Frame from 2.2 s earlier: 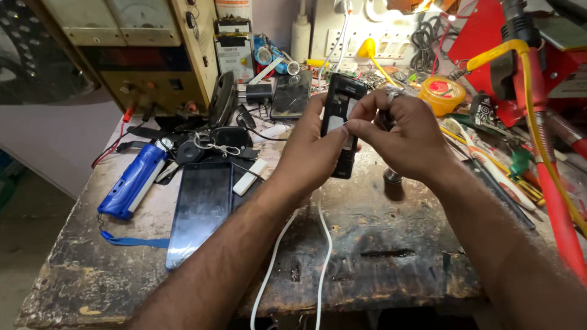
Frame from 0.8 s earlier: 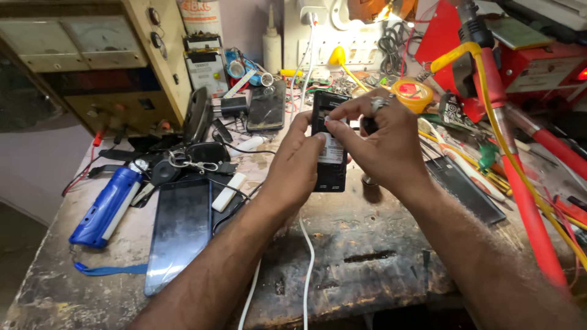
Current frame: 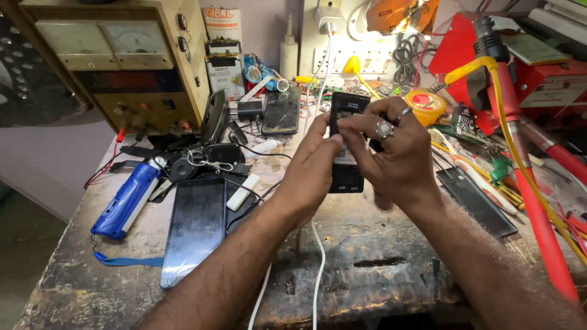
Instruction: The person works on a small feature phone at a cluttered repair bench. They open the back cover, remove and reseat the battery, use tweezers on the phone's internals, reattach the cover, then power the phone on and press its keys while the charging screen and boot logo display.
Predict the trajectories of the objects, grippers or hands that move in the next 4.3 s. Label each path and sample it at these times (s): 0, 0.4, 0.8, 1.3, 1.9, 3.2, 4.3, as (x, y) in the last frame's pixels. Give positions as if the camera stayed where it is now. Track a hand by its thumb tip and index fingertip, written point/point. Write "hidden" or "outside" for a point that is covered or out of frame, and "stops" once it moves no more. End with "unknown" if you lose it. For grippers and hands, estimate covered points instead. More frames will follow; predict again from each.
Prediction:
black Jio feature phone: (349, 142) (340, 130) (338, 126) (335, 130) (343, 129) (351, 151) (354, 153)
black phone battery with diamond mark: (375, 145) (361, 154) (358, 156) hidden hidden (388, 133) (390, 135)
left hand: (339, 139)/(350, 114) (330, 130)/(338, 97) (325, 125)/(332, 87) (324, 124)/(335, 98) (329, 124)/(340, 88) (334, 140)/(345, 133) (341, 144)/(346, 131)
right hand: (345, 130)/(347, 119) (345, 135)/(332, 112) (347, 137)/(330, 111) (346, 145)/(328, 107) (355, 130)/(338, 108) (348, 130)/(361, 109) (352, 132)/(360, 117)

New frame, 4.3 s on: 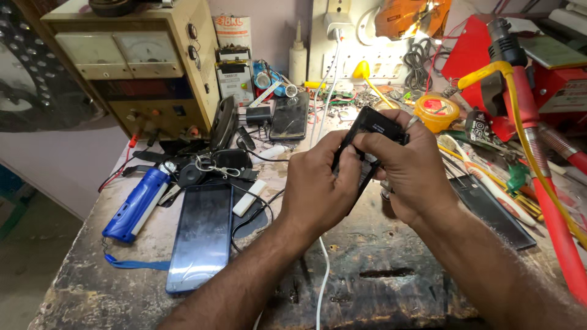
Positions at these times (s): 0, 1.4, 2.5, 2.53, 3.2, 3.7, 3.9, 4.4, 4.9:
black Jio feature phone: (365, 158) (354, 152) (342, 149) (343, 149) (322, 140) (322, 144) (323, 145) (334, 152) (257, 105)
black phone battery with diamond mark: (402, 139) (389, 140) (406, 116) (404, 116) (350, 134) (330, 137) (328, 138) (335, 143) (256, 102)
left hand: (351, 149)/(356, 136) (341, 136)/(345, 137) (340, 145)/(337, 129) (340, 146)/(337, 129) (309, 127)/(314, 108) (291, 115)/(323, 115) (293, 115)/(326, 116) (340, 141)/(344, 123) (282, 100)/(271, 82)
right hand: (362, 137)/(371, 122) (359, 145)/(365, 114) (426, 89)/(416, 80) (426, 89)/(416, 82) (365, 146)/(355, 120) (342, 165)/(335, 123) (338, 170)/(337, 122) (338, 170)/(354, 122) (331, 170)/(332, 160)

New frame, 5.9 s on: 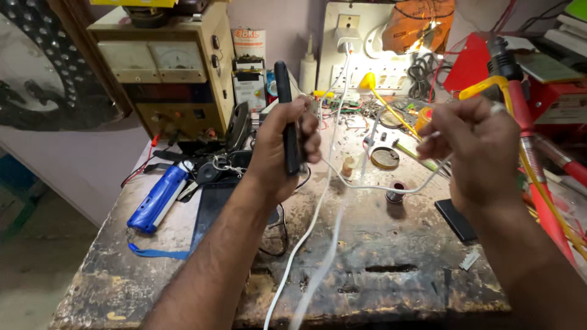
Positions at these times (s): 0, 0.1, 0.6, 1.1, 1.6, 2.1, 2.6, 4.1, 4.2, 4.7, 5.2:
black Jio feature phone: (289, 119) (297, 128) (311, 137) (271, 126) (363, 150) (362, 164) (358, 171) (350, 152) (342, 140) (341, 126) (335, 137)
white charging cable: (330, 252) (318, 246) (344, 260) (378, 264) (419, 269) (383, 268) (404, 267) (340, 292) (338, 279) (324, 261) (318, 274)
left hand: (300, 102)/(309, 101) (302, 108)/(321, 111) (313, 117)/(329, 114) (278, 106)/(286, 116) (371, 183)/(367, 139) (358, 188)/(366, 147) (347, 182)/(367, 154) (343, 138)/(350, 131) (333, 128)/(343, 123) (326, 125)/(337, 114) (320, 142)/(330, 136)
right hand: (435, 113)/(435, 123) (422, 110)/(423, 115) (382, 166)/(405, 134) unknown

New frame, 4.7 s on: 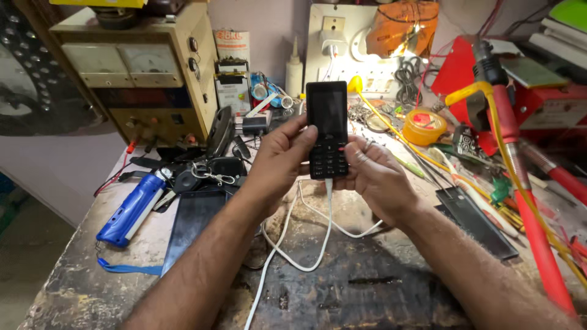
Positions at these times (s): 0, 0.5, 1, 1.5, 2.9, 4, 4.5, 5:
black Jio feature phone: (327, 130) (322, 142) (301, 155) (305, 157) (283, 143) (328, 189) (294, 167) (319, 173)
black phone battery with diamond mark: hidden hidden hidden (310, 149) (283, 137) (329, 186) (300, 162) hidden
white charging cable: (307, 270) (299, 286) (288, 298) (266, 306) (275, 291) (267, 302) (256, 297) (270, 317)
left hand: (313, 129)/(324, 117) (306, 147)/(317, 140) (313, 156)/(314, 152) (287, 149)/(324, 143) (284, 137)/(296, 121) (338, 183)/(346, 153) (304, 153)/(308, 141) (342, 161)/(318, 144)
right hand: (349, 146)/(327, 142) (346, 150)/(324, 160) (324, 173)/(310, 165) (353, 158)/(347, 146) (314, 233)/(325, 227) (374, 141)/(369, 146) (405, 165)/(410, 161) (436, 159)/(439, 154)

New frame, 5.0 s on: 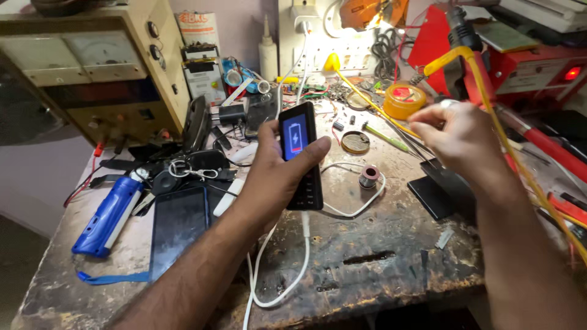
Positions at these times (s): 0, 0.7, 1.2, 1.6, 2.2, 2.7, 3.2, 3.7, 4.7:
black Jio feature phone: (301, 156) (298, 154) (300, 151) (295, 148) (282, 147) (280, 148) (286, 146) (329, 158) (343, 155)
black phone back cover: (451, 186) (457, 185) (410, 107) (307, 133) (302, 139) (290, 144) (289, 145) (334, 158) (350, 157)
white charging cable: (266, 304) (259, 288) (270, 289) (275, 290) (270, 290) (268, 287) (262, 288) (259, 281) (275, 274)
left hand: (323, 141)/(297, 126) (336, 158)/(280, 119) (336, 149)/(291, 115) (321, 143)/(289, 116) (307, 140)/(278, 114) (300, 138)/(272, 113) (276, 126)/(284, 101) (338, 184)/(352, 161) (354, 195)/(335, 167)
right hand: (415, 130)/(417, 126) (465, 209)/(473, 188) (414, 147)/(420, 141) (317, 168)/(316, 150) (313, 170)/(312, 131) (299, 205)/(301, 138) (290, 212)/(295, 133) (385, 111)/(360, 116) (380, 87)/(343, 106)

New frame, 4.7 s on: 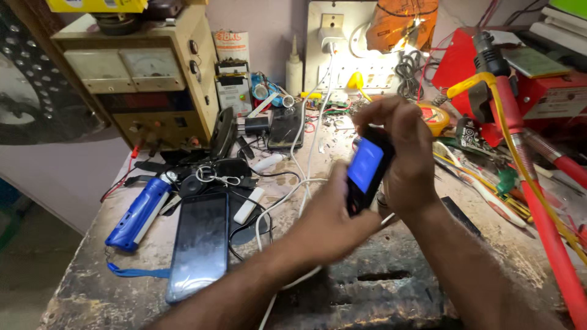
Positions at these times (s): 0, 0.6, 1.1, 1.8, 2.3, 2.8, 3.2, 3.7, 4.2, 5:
black Jio feature phone: (367, 171) (351, 156) (332, 150) (298, 134) (299, 139) (303, 142) (306, 144) (295, 132) (293, 134) (327, 133)
white charging cable: (293, 283) (318, 296) (313, 287) (295, 276) (262, 284) (260, 284) (260, 287) (267, 284) (265, 284) (315, 277)
small maroon solder wire spool: (389, 194) (389, 194) (389, 194) (388, 191) (401, 177) (413, 163) stops
plain black spare battery: (459, 215) (459, 215) (459, 215) (469, 199) (462, 197) stops
left hand: (376, 212)/(357, 183) (335, 157)/(353, 152) (317, 146)/(332, 143) (281, 127)/(297, 129) (282, 129)/(295, 133) (284, 129)/(301, 132) (287, 130)/(304, 133) (274, 120)/(294, 122) (271, 120)/(292, 120) (313, 139)/(322, 123)
right hand: (408, 108)/(370, 124) (382, 108)/(356, 119) (415, 124)/(414, 115) (380, 200)/(381, 177) (432, 155)/(442, 152) (417, 151)/(425, 147) (431, 164)/(438, 159) (416, 151)/(417, 144) (341, 162)/(349, 152) (347, 154)/(333, 122)

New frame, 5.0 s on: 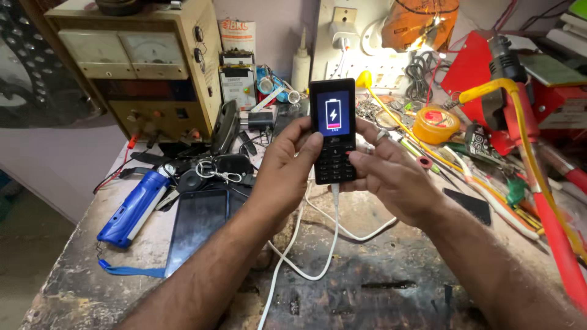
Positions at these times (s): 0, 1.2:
black Jio feature phone: (334, 131) (353, 138)
left hand: (320, 137)/(329, 121) (334, 149)/(338, 121)
right hand: (353, 154)/(340, 120) (368, 163)/(351, 127)

